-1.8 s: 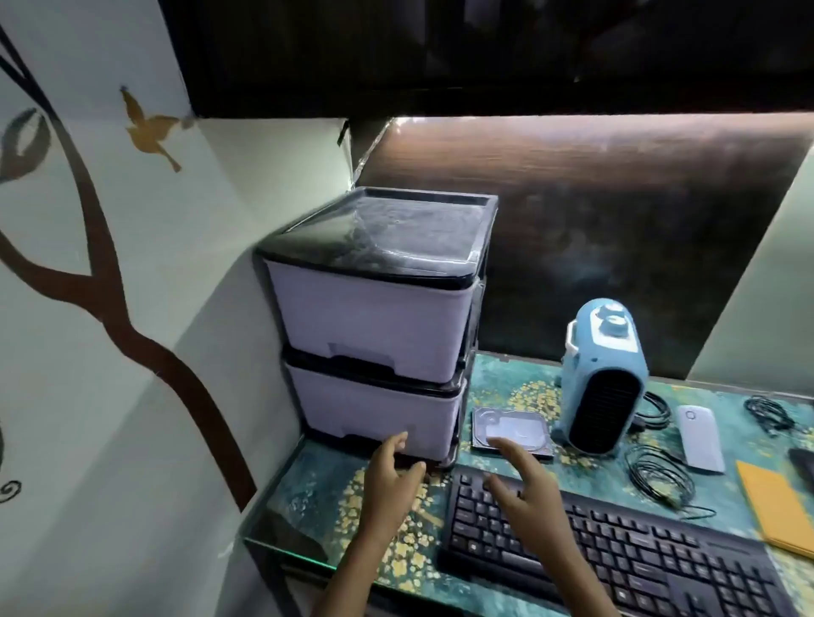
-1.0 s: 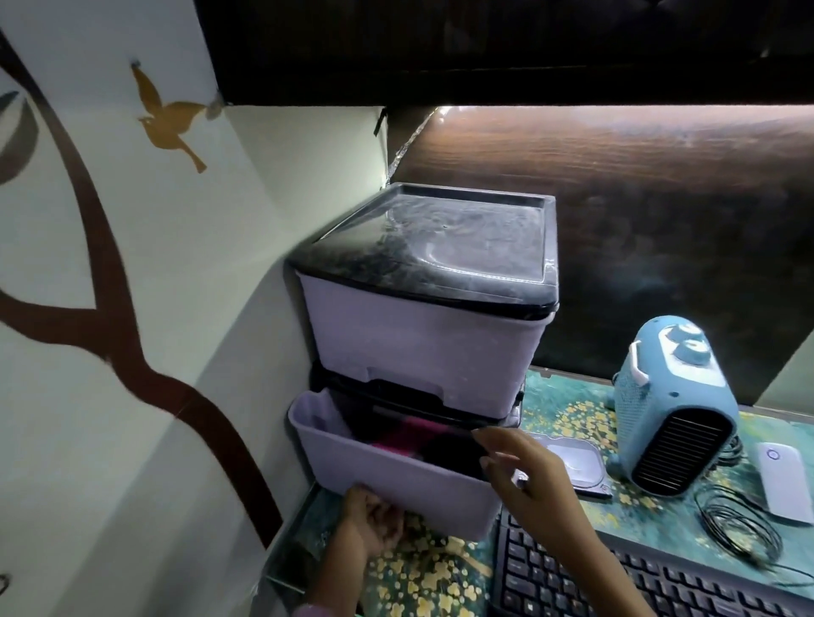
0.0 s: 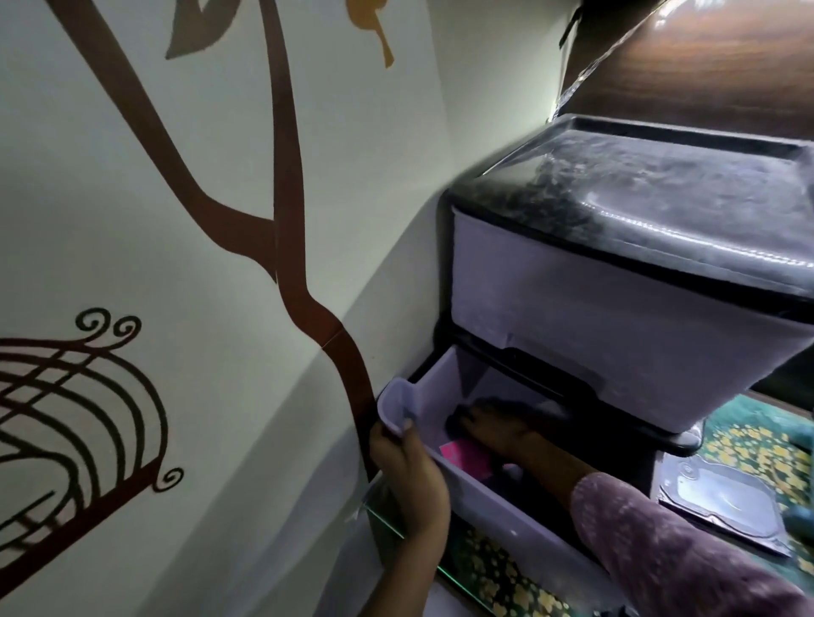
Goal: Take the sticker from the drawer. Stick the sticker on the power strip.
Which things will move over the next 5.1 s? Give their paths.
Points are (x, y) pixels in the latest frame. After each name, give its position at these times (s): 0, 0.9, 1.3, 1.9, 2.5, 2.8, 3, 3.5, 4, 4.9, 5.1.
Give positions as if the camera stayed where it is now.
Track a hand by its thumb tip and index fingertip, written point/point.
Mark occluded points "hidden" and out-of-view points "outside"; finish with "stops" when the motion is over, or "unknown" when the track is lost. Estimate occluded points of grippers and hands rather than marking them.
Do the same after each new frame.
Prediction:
lilac plastic drawer: (502, 490) (555, 497) (573, 442) (743, 504) hidden hidden hidden hidden hidden hidden hidden
sheet of pink stickers: (467, 458) outside outside outside hidden hidden hidden hidden hidden hidden hidden
left hand: (402, 418)/(389, 406) (516, 444)/(462, 429) (537, 392)/(493, 384) outside outside unknown
right hand: (468, 423)/(455, 412) (812, 460)/outside outside outside unknown

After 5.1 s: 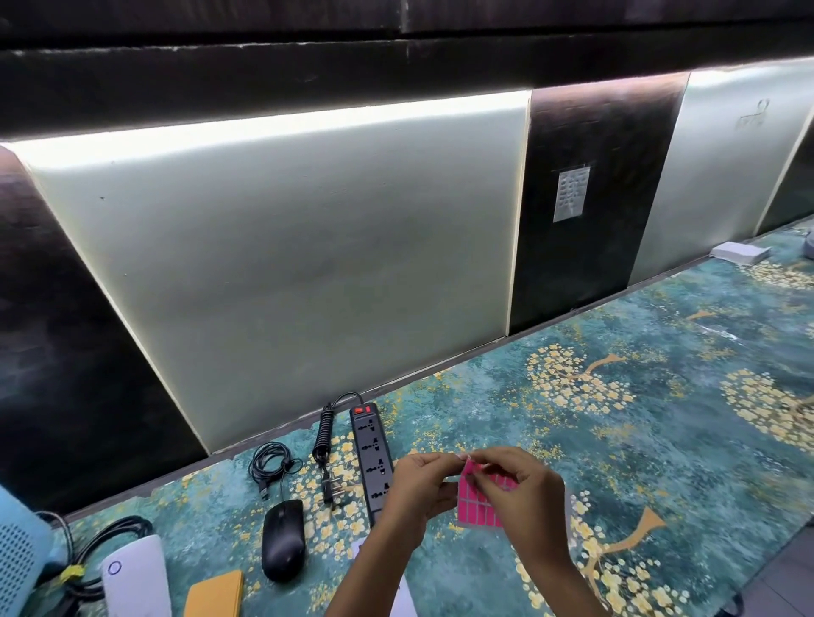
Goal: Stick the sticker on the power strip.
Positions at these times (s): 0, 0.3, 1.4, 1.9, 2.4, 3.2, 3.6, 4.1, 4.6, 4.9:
sheet of pink stickers: (486, 499) (513, 472) (436, 450) (384, 477) (385, 448) (409, 452) (518, 527) (506, 537) stops
small pink sticker: hidden hidden hidden (458, 454) (456, 452) (475, 450) (504, 467) (481, 480) (466, 488) (462, 472)
left hand: (470, 459)/(478, 469) (463, 452)/(473, 459) (461, 458)/(475, 464) (454, 445)/(466, 455) (451, 442)/(458, 457) (447, 439)/(457, 450) (494, 495)/(503, 500) (431, 491)/(430, 510) (411, 476)/(360, 463) (398, 472)/(384, 480)
right hand: (468, 473)/(466, 444) (470, 467)/(476, 442) (458, 464)/(457, 454) (453, 464)/(452, 444) (448, 462)/(451, 447) (482, 442)/(477, 443) (503, 465)/(498, 465) (468, 517)/(465, 524) (471, 484)/(470, 488) (461, 469)/(459, 472)

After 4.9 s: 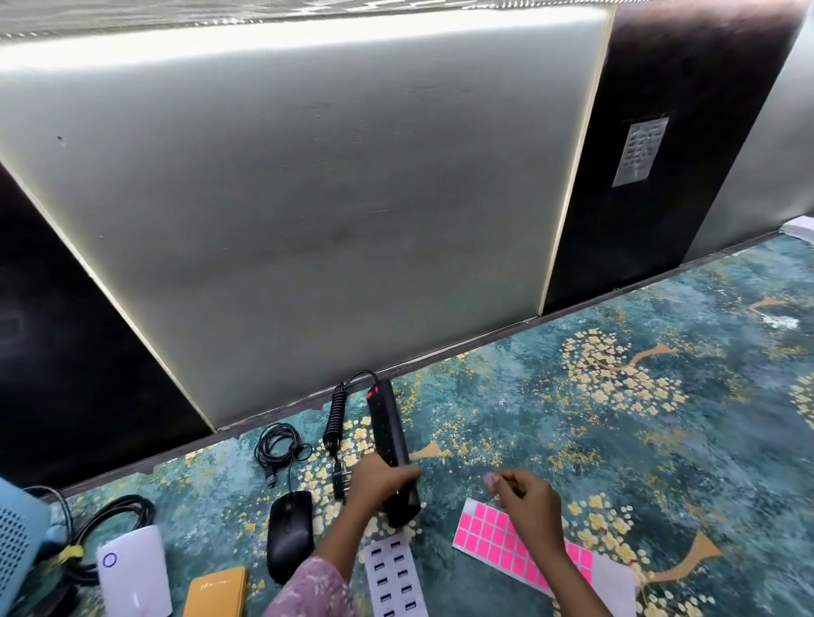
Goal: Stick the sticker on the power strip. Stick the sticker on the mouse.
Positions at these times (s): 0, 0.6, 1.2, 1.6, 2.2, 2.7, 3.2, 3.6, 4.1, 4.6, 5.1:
sheet of pink stickers: (528, 551) (528, 551) (528, 551) (528, 551) (528, 551) (532, 581) (509, 568) (495, 558) (490, 540) (480, 537) (489, 543)
small pink sticker: (491, 481) (391, 464) hidden hidden hidden hidden hidden hidden hidden hidden hidden
left hand: (416, 472)/(401, 480) (382, 491)/(399, 484) (380, 485)/(396, 482) (370, 440)/(402, 447) (383, 472)/(388, 470) (430, 498)/(431, 487) (459, 506)/(464, 511) (465, 506)/(474, 508) (458, 487)/(457, 518) (445, 499)/(449, 512) (451, 503)/(447, 518)
right hand: (489, 477)/(488, 482) (394, 467)/(390, 462) (386, 486)/(380, 460) (385, 476)/(387, 467) (439, 474)/(443, 462) (489, 550)/(502, 542) (484, 507)/(482, 490) (468, 508)/(474, 482) (456, 521)/(458, 510) (453, 523)/(443, 494) (453, 523)/(448, 508)

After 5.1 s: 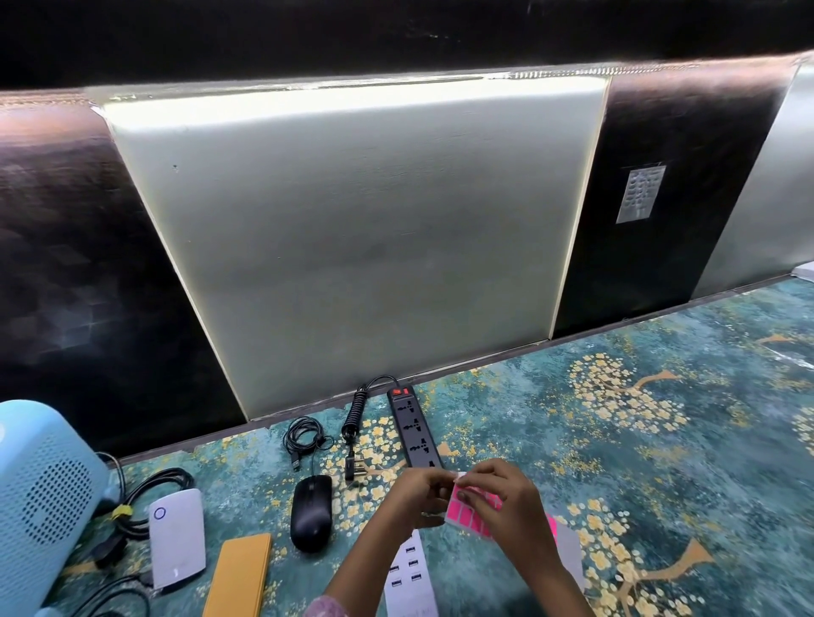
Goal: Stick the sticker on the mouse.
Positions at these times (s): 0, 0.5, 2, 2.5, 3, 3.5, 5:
sheet of pink stickers: (490, 518) (509, 555) (537, 573) (537, 573) (537, 573) (537, 576) (539, 580)
white USB charging hub: (408, 579) (408, 579) (393, 567) (398, 562) (405, 568) (415, 569) (415, 572)
small pink sticker: hidden (474, 497) (395, 537) (405, 536) hidden hidden hidden
left hand: (457, 481)/(453, 490) (458, 490)/(454, 503) (378, 521)/(406, 535) (390, 518)/(413, 533) (415, 524)/(360, 520) (418, 545)/(370, 510) (453, 513)/(455, 529)
right hand: (458, 496)/(454, 480) (468, 507)/(471, 505) (394, 534)/(410, 504) (410, 515)/(414, 488) (430, 518)/(415, 517) (493, 542)/(509, 504) (452, 540)/(449, 518)

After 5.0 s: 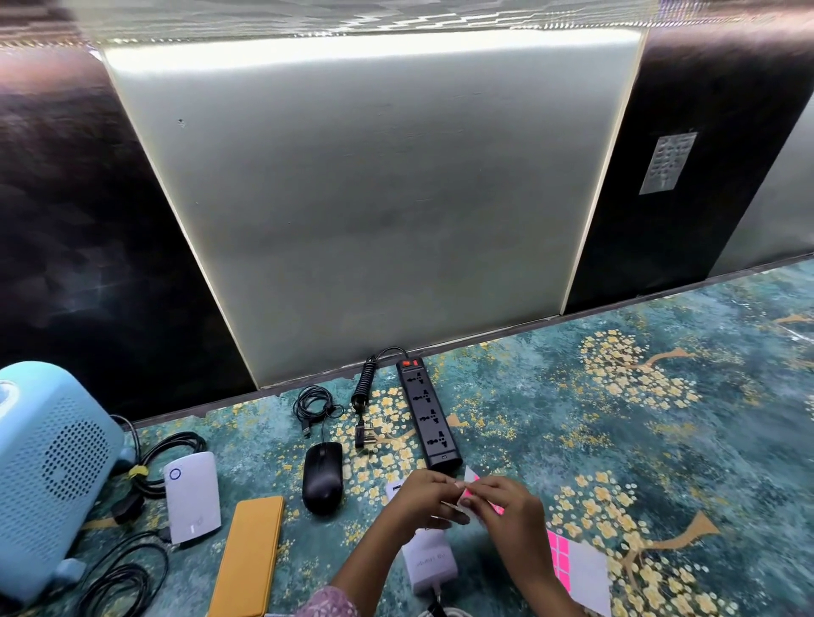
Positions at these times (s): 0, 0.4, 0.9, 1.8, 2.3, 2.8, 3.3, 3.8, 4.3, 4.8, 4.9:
sheet of pink stickers: (549, 547) (548, 549) (542, 524) (525, 529) (516, 534) stops
black computer mouse: (323, 477) (323, 477) (323, 477) (323, 477) (321, 477) (327, 469) (325, 490) (324, 494) (324, 485) (318, 469) (321, 464)
small pink sticker: hidden hidden hidden (492, 455) (469, 452) (448, 450) (332, 478) (332, 483) (336, 477) hidden hidden
left hand: (464, 481)/(465, 497) (461, 491)/(454, 505) (455, 489)/(455, 495) (461, 492)/(453, 502) (385, 454)/(368, 430) (330, 453)/(326, 457) (313, 477)/(338, 483) (320, 479)/(339, 486) (315, 464)/(338, 465) (345, 465)/(319, 448) (346, 459)/(317, 443)
right hand: (462, 507)/(460, 486) (459, 512)/(460, 498) (454, 502)/(453, 488) (479, 503)/(484, 459) (501, 508)/(500, 463) (439, 462)/(438, 449) (331, 477)/(330, 472) (330, 472)/(342, 459) (340, 464)/(342, 451) (371, 453)/(359, 443) (383, 449)/(372, 439)

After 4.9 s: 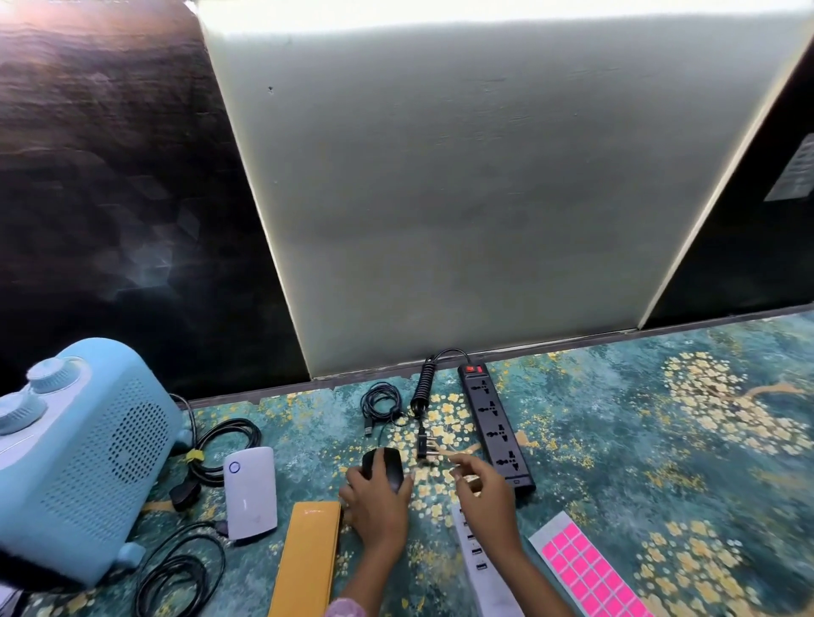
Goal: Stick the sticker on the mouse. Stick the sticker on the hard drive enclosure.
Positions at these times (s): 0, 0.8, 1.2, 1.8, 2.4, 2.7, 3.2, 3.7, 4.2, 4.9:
sheet of pink stickers: (588, 572) (606, 598) (605, 614) (615, 603) (597, 589) (600, 591) (606, 595) (603, 589) (623, 586) outside
small pink sticker: hidden hidden hidden hidden hidden hidden hidden hidden (603, 500) (521, 523)
left hand: (408, 471)/(377, 448) (489, 520)/(476, 465) (513, 538)/(517, 492) (563, 516)/(574, 531) (551, 503)/(566, 526) (551, 502)/(566, 521) (553, 502)/(563, 518) (552, 495)/(557, 507) (551, 489)/(561, 503) (436, 535)/(442, 531)
right hand: (455, 469)/(445, 457) (567, 563)/(576, 527) (587, 580)/(596, 559) (586, 524)/(591, 512) (570, 517)/(558, 498) (568, 517)/(566, 513) (574, 520)/(566, 507) (583, 519)/(589, 521) (596, 530)/(606, 502) (513, 549)/(519, 529)

